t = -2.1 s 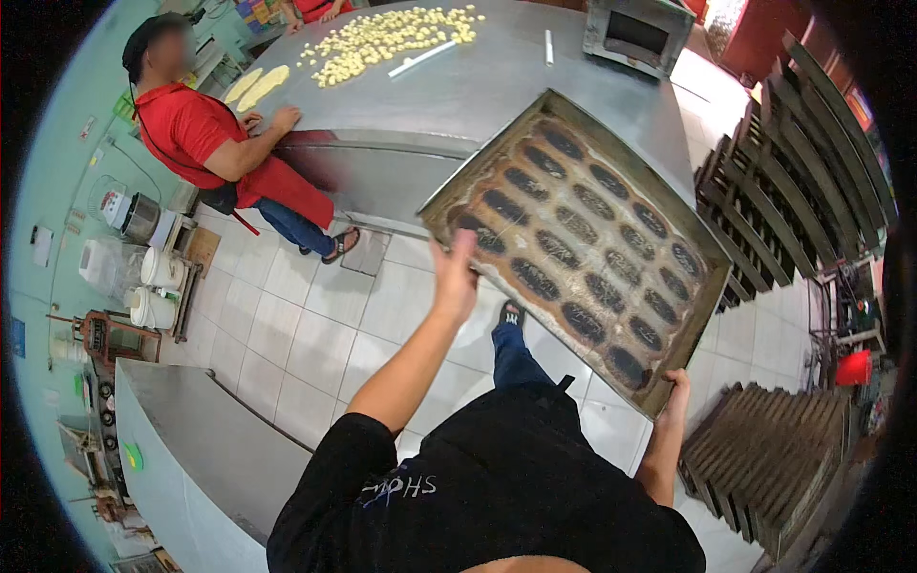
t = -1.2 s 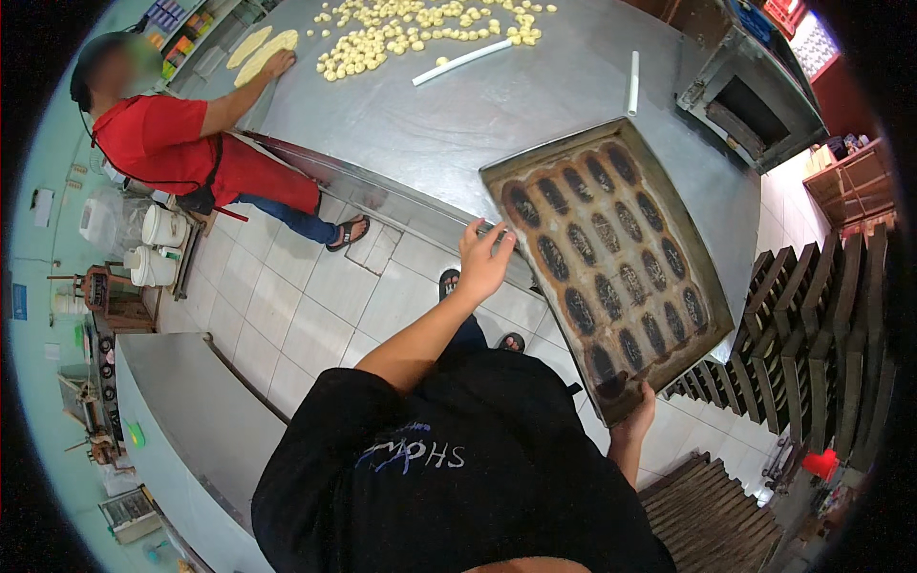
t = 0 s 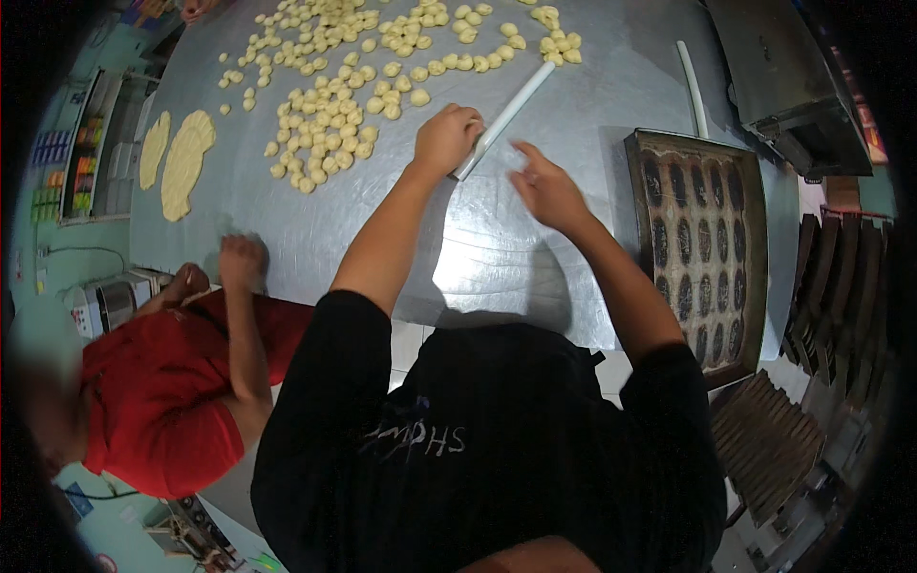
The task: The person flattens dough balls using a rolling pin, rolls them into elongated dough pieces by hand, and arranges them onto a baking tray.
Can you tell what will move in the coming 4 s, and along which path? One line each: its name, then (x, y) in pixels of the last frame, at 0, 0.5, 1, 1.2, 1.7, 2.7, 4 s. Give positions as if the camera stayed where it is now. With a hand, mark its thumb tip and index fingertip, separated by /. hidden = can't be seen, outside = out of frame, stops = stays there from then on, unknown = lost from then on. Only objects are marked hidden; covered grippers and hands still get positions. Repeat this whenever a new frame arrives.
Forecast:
white rolling pin: (506, 117) (560, 176) (522, 270) (517, 237) (575, 213) (561, 158) (561, 158)
pale yellow dough piece: (502, 135) (502, 135) (502, 135) (525, 259) (520, 290) (520, 290) (658, 237)
left hand: (475, 128)/(475, 116) (518, 266)/(525, 241) (493, 280)/(498, 248) (505, 214)/(487, 166) (526, 296)/(499, 212) (459, 274)/(433, 231) (451, 271)/(439, 236)
right hand: (511, 179)/(511, 153) (553, 198)/(558, 185) (531, 280)/(543, 242) (522, 200)/(556, 160) (583, 242)/(580, 215) (478, 209)/(488, 172) (652, 256)/(664, 246)

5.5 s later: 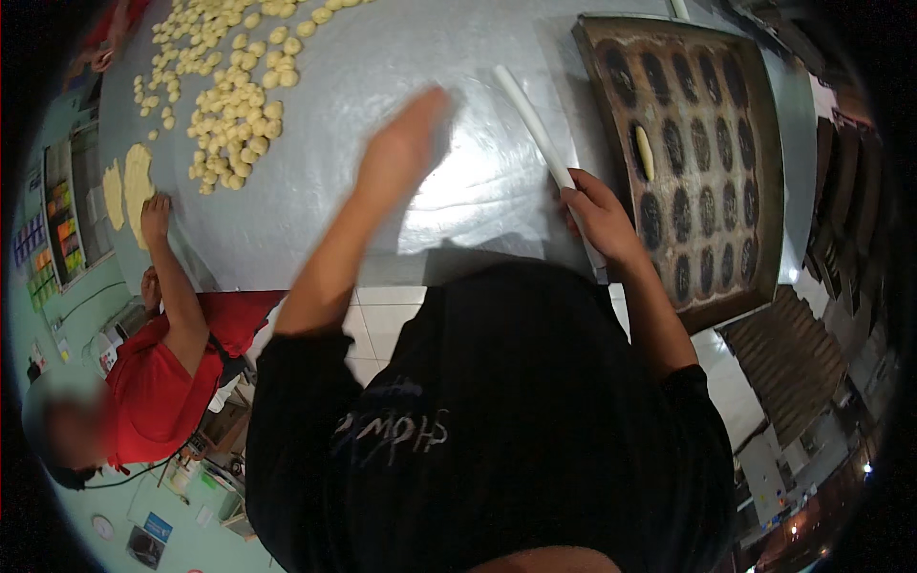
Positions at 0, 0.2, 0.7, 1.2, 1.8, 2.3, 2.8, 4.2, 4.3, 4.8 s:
white rolling pin: (549, 150) (540, 148) (470, 150) (507, 163) (550, 85) (550, 85) (550, 85) (550, 85) (500, 16) (522, 142)
pale yellow dough piece: hidden (472, 168) (475, 159) (476, 153) (484, 185) (485, 188) (487, 191) (621, 63) (626, 77) (626, 77)
left hand: (431, 124)/(440, 95) (486, 212)/(488, 168) (444, 121)/(401, 74) (501, 248)/(449, 181) (508, 274)/(466, 199) (421, 235)/(380, 200) (425, 232)/(389, 195) (414, 213)/(395, 191) (394, 155)/(383, 140) (303, 87)/(301, 76)
right hand: (561, 194)/(553, 183) (555, 200)/(554, 168) (457, 98)/(494, 41) (536, 176)/(525, 144) (498, 238)/(503, 184) (452, 259)/(464, 204) (490, 200)/(484, 173) (607, 52)/(626, 31) (531, 57)/(532, 22) (539, 193)/(545, 161)

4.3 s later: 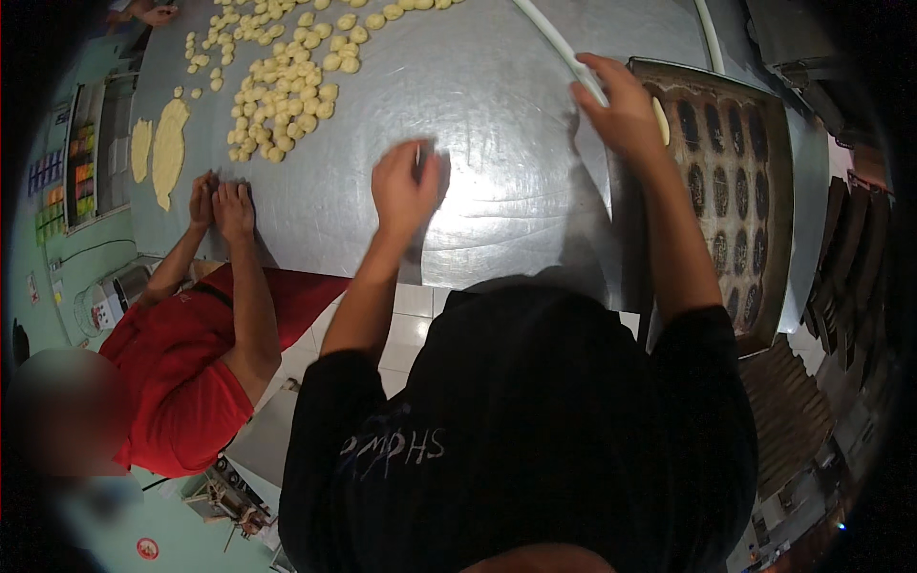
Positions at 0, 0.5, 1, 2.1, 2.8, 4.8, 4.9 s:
white rolling pin: (559, 46) (556, 166) (529, 232) (581, 156) (608, 140) stops
pale yellow dough piece: hidden hidden (516, 213) (516, 213) hidden (656, 259) (658, 258)
left hand: (435, 159)/(426, 143) (360, 77)/(359, 67) (490, 245)/(497, 213) (518, 238)/(492, 175) (535, 253)/(510, 171) (427, 236)/(409, 201) (426, 236)/(407, 202)
right hand: (577, 88)/(582, 56) (565, 217)/(573, 188) (558, 245)/(551, 219) (577, 201)/(579, 174) (504, 198)/(527, 148) (646, 273)/(667, 260) (648, 268)/(669, 255)

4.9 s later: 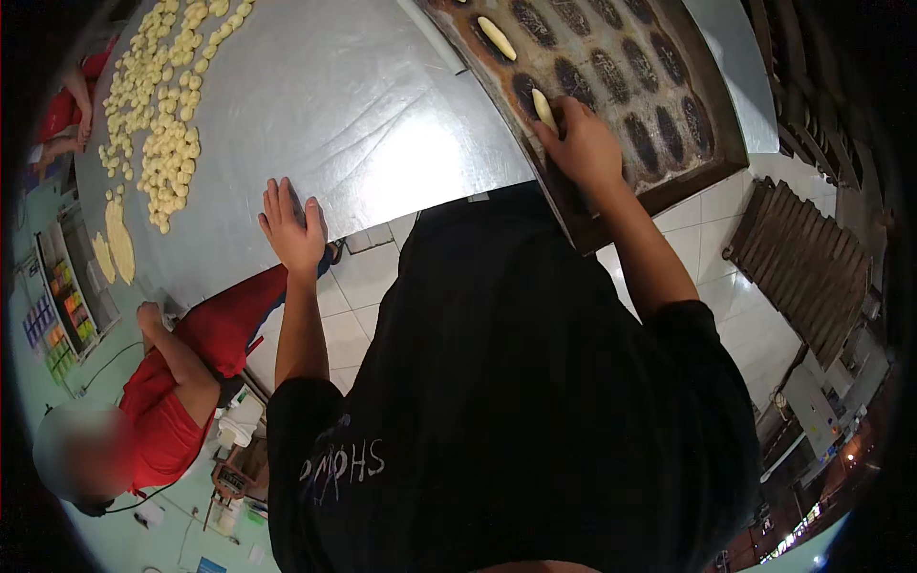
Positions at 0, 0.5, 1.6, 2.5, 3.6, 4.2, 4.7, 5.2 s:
white rolling pin: (434, 33) (434, 33) (428, 83) (377, 137) (445, 48) stops
pale yellow dough piece: (545, 112) (532, 88) (536, 95) stops
pale yellow dough piece: hidden hidden (383, 136) (368, 116) hidden (367, 130) (543, 107) (572, 159)
left hand: (311, 201)/(284, 180) (315, 197)/(285, 177) (379, 158)/(371, 121) (383, 177)/(338, 133) (355, 202)/(310, 165) (346, 213)/(305, 184) (361, 165)/(316, 122) (558, 143)/(569, 140)
right hand: (540, 128)/(560, 105) (539, 101)/(557, 75) (450, 117)/(451, 91) (382, 143)/(384, 95) (325, 144)/(335, 86) (326, 93)/(330, 67) (486, 151)/(490, 132) (568, 177)/(584, 169)

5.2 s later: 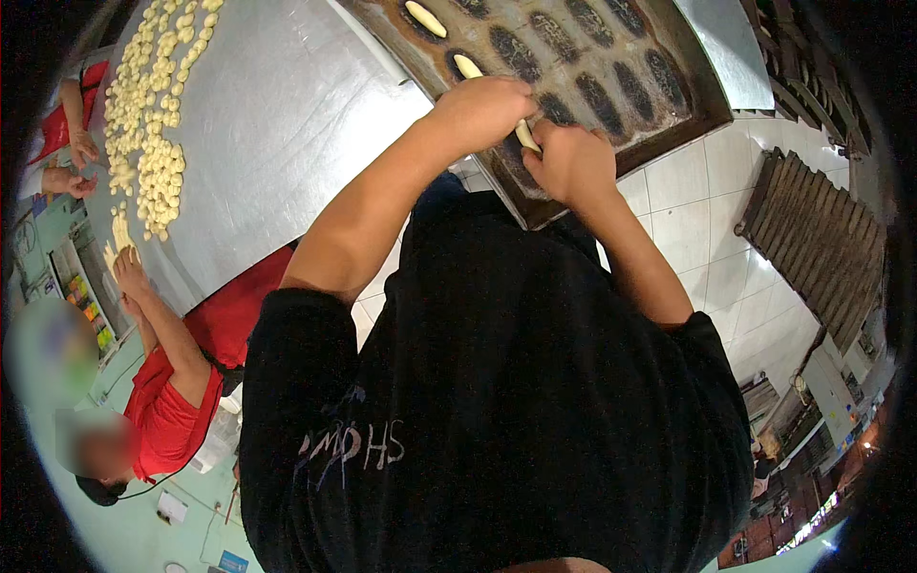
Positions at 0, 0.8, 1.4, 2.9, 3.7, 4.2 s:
white rolling pin: (372, 40) (347, 16) (328, 90) (285, 24) stops
pale yellow dough piece: hidden hidden (285, 145) (308, 141) (293, 145) (239, 17)
left hand: (508, 120)/(522, 116) (218, 121)/(214, 116) (296, 140)/(280, 114) (338, 214)/(298, 165) (304, 205)/(263, 181) (301, 201)/(262, 180)
right hand: (525, 154)/(544, 144) (384, 79)/(367, 45) (371, 123)/(380, 96) (333, 182)/(319, 132) (260, 116)/(257, 95) (279, 19)/(272, 6)

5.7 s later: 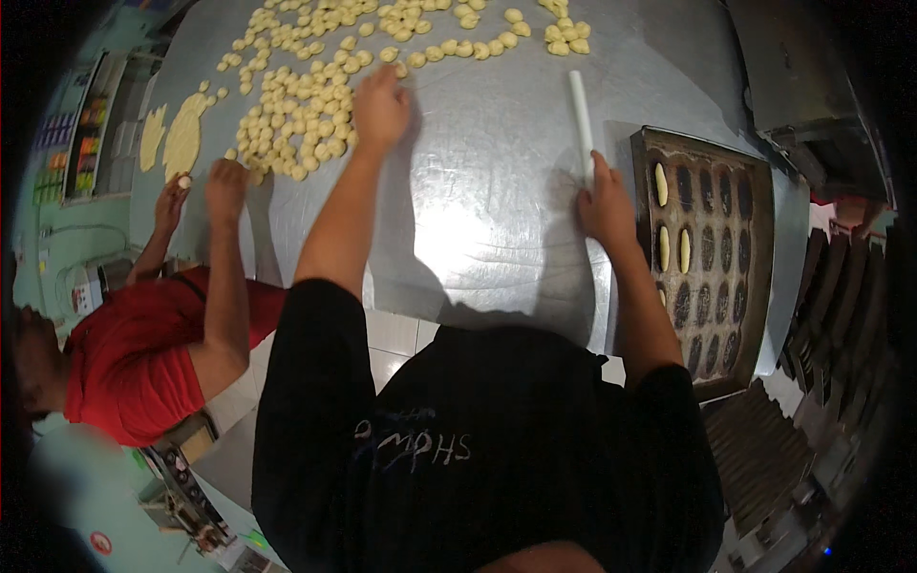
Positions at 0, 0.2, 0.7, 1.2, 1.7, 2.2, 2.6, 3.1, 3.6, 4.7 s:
white rolling pin: (586, 150) (584, 200) (545, 273) (529, 243) (613, 201) stops
pale yellow dough piece: hidden (374, 72) (525, 248) (521, 235) (525, 236) (519, 241) (514, 246) (509, 251) (676, 178) (676, 178)
left hand: (399, 90)/(396, 76) (379, 77)/(375, 69) (509, 293)/(516, 262) (517, 237)/(500, 179) (534, 268)/(523, 184) (482, 291)/(468, 240) (467, 284)/(446, 236) (470, 286)/(452, 237) (462, 281)/(455, 245) unknown
right hand: (584, 190)/(595, 153) (588, 244)/(601, 210) (565, 292)/(569, 265) (532, 218)/(562, 180) (522, 219)/(537, 183) (480, 243)/(512, 194) (465, 235)/(487, 190) (533, 258)/(529, 245) (680, 215)/(695, 207) (681, 243)/(691, 237)

